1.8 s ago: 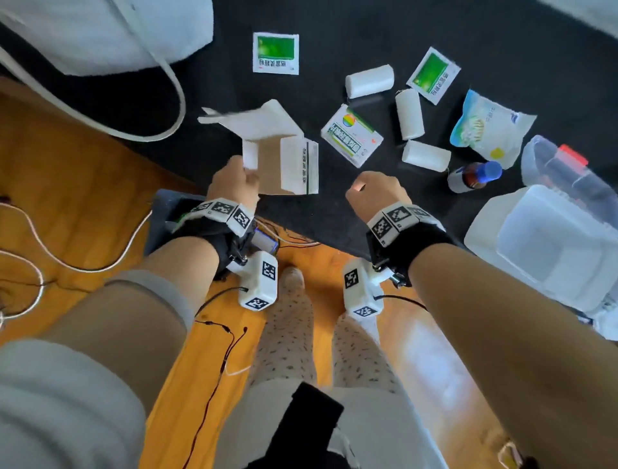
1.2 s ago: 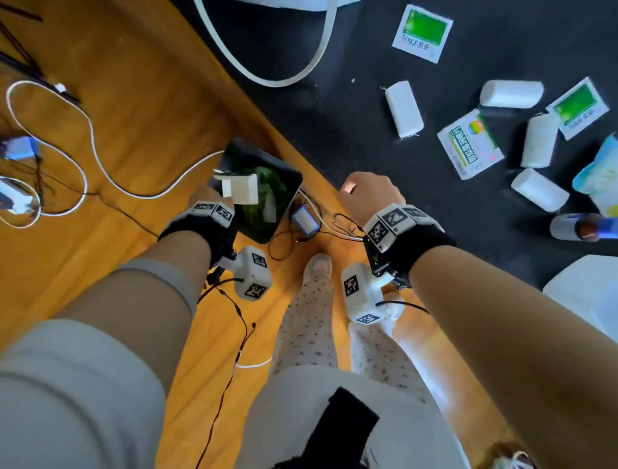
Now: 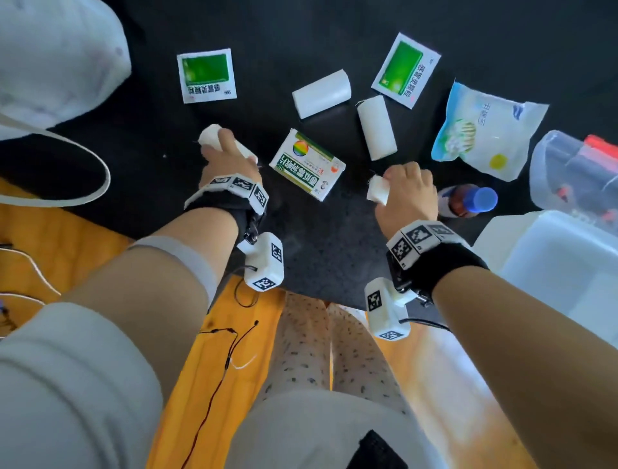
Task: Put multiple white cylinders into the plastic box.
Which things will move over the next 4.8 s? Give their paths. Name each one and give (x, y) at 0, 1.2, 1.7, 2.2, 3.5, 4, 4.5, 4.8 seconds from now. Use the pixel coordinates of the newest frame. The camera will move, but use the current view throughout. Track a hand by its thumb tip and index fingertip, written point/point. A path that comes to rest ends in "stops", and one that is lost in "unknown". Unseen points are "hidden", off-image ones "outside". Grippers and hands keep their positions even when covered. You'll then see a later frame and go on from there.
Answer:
white gauze roll: (227, 145) (321, 120) (328, 85) (570, 142) (564, 243) (568, 244) (572, 243) (573, 240)
white gauze roll: (322, 94) (328, 79) (336, 36) outside (617, 231) outside outside outside
white gauze roll: (377, 127) (374, 111) (403, 111) outside (616, 255) (599, 250) (553, 248) (558, 243)
white gauze roll: (382, 191) (357, 147) (381, 145) outside (579, 262) (551, 263) (533, 268) (531, 263)
left hand: (248, 162)/(229, 146) (341, 129)/(313, 70) (360, 79)/(351, 67) outside outside/(577, 228) outside/(595, 232) outside/(592, 234) outside/(594, 230)
right hand: (387, 203)/(388, 179) (335, 140)/(359, 126) (369, 113)/(372, 125) outside/(567, 170) (546, 262)/(556, 238) (525, 268)/(548, 231) (516, 267)/(548, 238) (521, 263)/(546, 234)

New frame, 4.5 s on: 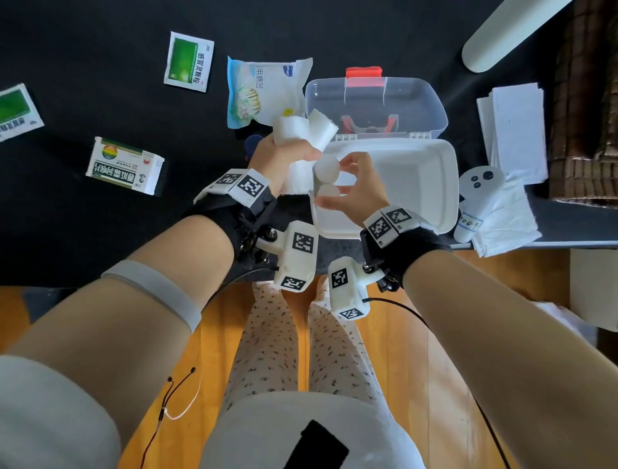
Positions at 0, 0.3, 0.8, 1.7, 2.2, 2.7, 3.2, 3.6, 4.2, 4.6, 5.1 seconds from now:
white gauze roll: (295, 155) (295, 152) (306, 135) (312, 131) (358, 134) (379, 159) (350, 188) (348, 185) (352, 185) (352, 185) (356, 188)
white gauze roll: (320, 131) (320, 128) (336, 108) (367, 162) (364, 161) (360, 161) stops
left hand: (329, 158)/(320, 144) (328, 154)/(320, 140) (339, 137)/(327, 118) (328, 89)/(315, 103) (372, 112)/(369, 113) (385, 139)/(384, 128) (318, 179)/(309, 172) (316, 181)/(309, 170) (316, 181)/(313, 170) (316, 182)/(314, 168) (323, 199)/(318, 168)
right hand: (313, 197)/(338, 165) (316, 192)/(339, 162) (347, 152)/(357, 147) (349, 172)/(368, 151) (368, 180)/(374, 167) (364, 169)/(370, 148) (338, 212)/(355, 186) (342, 211)/(355, 160) (314, 206)/(357, 154) (337, 214)/(363, 156) (352, 185)/(363, 158)

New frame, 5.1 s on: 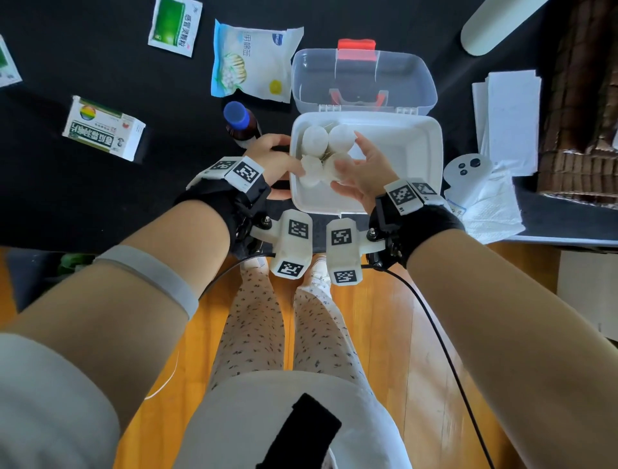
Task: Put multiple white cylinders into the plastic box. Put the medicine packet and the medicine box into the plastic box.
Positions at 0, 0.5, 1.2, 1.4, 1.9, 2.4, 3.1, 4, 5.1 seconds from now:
green and white medicine packet: (7, 64) (7, 64) (7, 64) (7, 64) (7, 64) (7, 64) (33, 75) (79, 103) (66, 65)
green and white medicine packet: (175, 25) (175, 25) (175, 25) (175, 25) (175, 25) (175, 25) (175, 25) (174, 69) (60, 68)
medicine box with rainbow logo: (104, 128) (104, 128) (104, 128) (104, 128) (104, 128) (104, 128) (103, 123) (136, 126) (136, 126)
left hand: (301, 173)/(300, 142) (314, 175)/(305, 166) (309, 183)/(306, 173) (307, 182)/(306, 170) (291, 176)/(291, 154) (99, 138)/(98, 126) (17, 85)/(18, 62) (57, 86)/(46, 99) (50, 63)/(50, 56)
right hand: (333, 162)/(348, 136) (337, 164)/(355, 137) (325, 199)/(355, 146) (322, 194)/(355, 145) (351, 168)/(367, 140) (133, 129)/(127, 113) (103, 149)/(121, 103) (153, 80)/(162, 72) (64, 79)/(84, 64)

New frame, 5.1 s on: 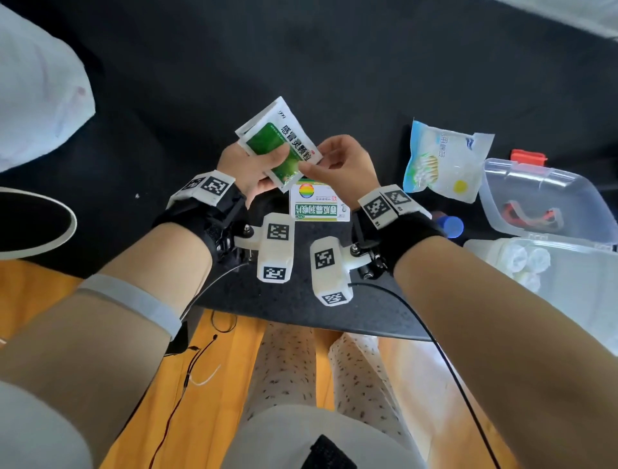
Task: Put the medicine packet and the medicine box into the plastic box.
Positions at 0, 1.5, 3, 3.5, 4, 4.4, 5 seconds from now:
green and white medicine packet: (270, 133) outside outside (587, 276) (522, 269) (520, 272) (525, 275)
green and white medicine packet: (282, 146) (593, 233) (588, 259) (551, 255) (500, 255) (500, 257) (504, 259)
medicine box with rainbow logo: (320, 201) outside outside outside (596, 272) (580, 269) (580, 272)
left hand: (287, 148)/(287, 140) outside (614, 269)/outside (579, 262)/(594, 266) (519, 258)/(530, 262) (516, 260)/(532, 262) (525, 263)/(537, 265)
right hand: (298, 165)/(316, 152) outside outside outside (600, 275)/(587, 252) (589, 270)/(577, 249) (577, 285)/(566, 263)

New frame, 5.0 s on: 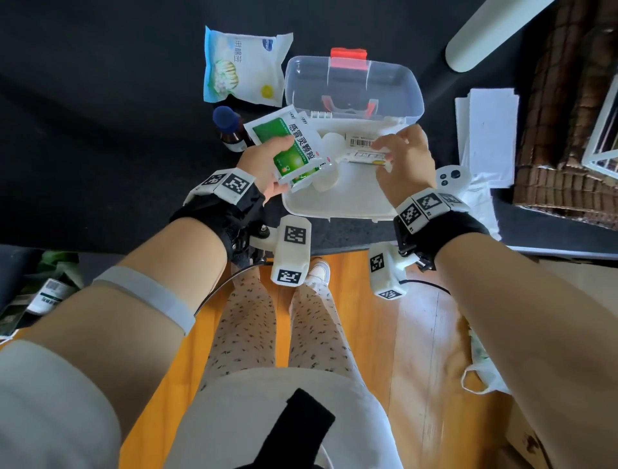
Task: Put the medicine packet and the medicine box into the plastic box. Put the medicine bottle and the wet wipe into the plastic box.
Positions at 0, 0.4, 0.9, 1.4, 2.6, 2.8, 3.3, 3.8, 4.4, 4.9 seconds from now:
green and white medicine packet: (294, 152) (176, 87) (142, 114) (225, 116) (281, 149) (295, 122) (311, 113) (289, 93) (304, 78) (358, 68)
green and white medicine packet: (285, 144) (156, 78) (126, 107) (207, 111) (271, 145) (287, 118) (302, 108) (288, 86) (301, 71) (351, 58)
brown medicine bottle with blue cap: (230, 128) (230, 128) (228, 135) (320, 132) (352, 170) stops
blue and white wet wipe pack: (246, 67) (246, 67) (246, 67) (246, 67) (246, 67) (246, 67) (246, 67) (245, 67) (219, 48) (310, 42)
left hand: (295, 141)/(298, 138) (170, 73)/(173, 77) (136, 103)/(135, 102) (218, 102)/(220, 106) (283, 141)/(287, 143) (298, 114)/(298, 114) (316, 116)/(312, 113) (217, 94)/(215, 88) (204, 104)/(207, 102) (284, 126)/(288, 98)
right hand: (385, 168)/(373, 148) (287, 123)/(282, 108) (221, 140)/(229, 124) (328, 97)/(336, 102) (357, 171)/(354, 137) (363, 133)/(364, 112) (317, 108)/(320, 107) (293, 92)/(296, 92) (294, 76)/(299, 89) (360, 74)/(369, 72)

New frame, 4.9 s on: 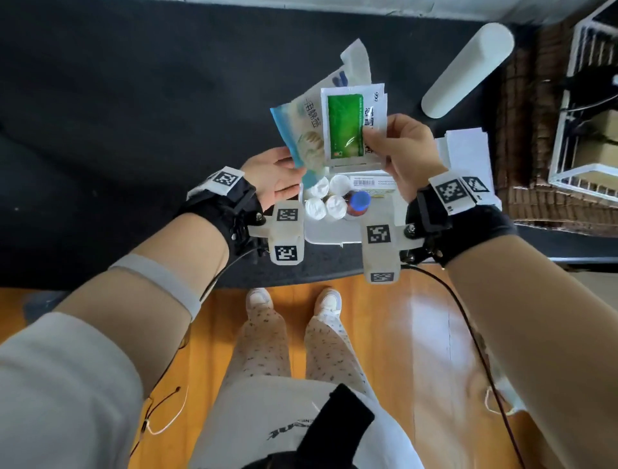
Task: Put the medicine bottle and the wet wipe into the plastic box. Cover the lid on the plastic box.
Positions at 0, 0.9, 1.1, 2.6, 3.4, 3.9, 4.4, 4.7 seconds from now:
green and white medicine packet: (357, 131) (418, 227) (422, 217) (380, 238) (392, 214) stops
green and white medicine packet: (351, 125) (415, 228) (417, 221) (379, 237) (390, 216) stops
blue and white wet wipe pack: (319, 114) (344, 209) (354, 210) (348, 226) (362, 203) stops
clear plastic box lid with red latch: (355, 139) (355, 139) (355, 139) (355, 139) (355, 139) (357, 123) (367, 94) (368, 143)
left hand: (303, 175)/(303, 153) (324, 207)/(325, 193) (335, 209)/(331, 193) (316, 212)/(313, 207) (311, 172)/(294, 141) (306, 121)/(310, 121) (282, 90)/(297, 102) (278, 132)/(300, 143)
right hand: (358, 134)/(366, 134) (407, 211)/(419, 208) (409, 207)/(420, 208) (385, 227)/(372, 226) (416, 168)/(413, 155) (395, 139)/(407, 130) (450, 100)/(436, 102) (464, 146)/(433, 141)

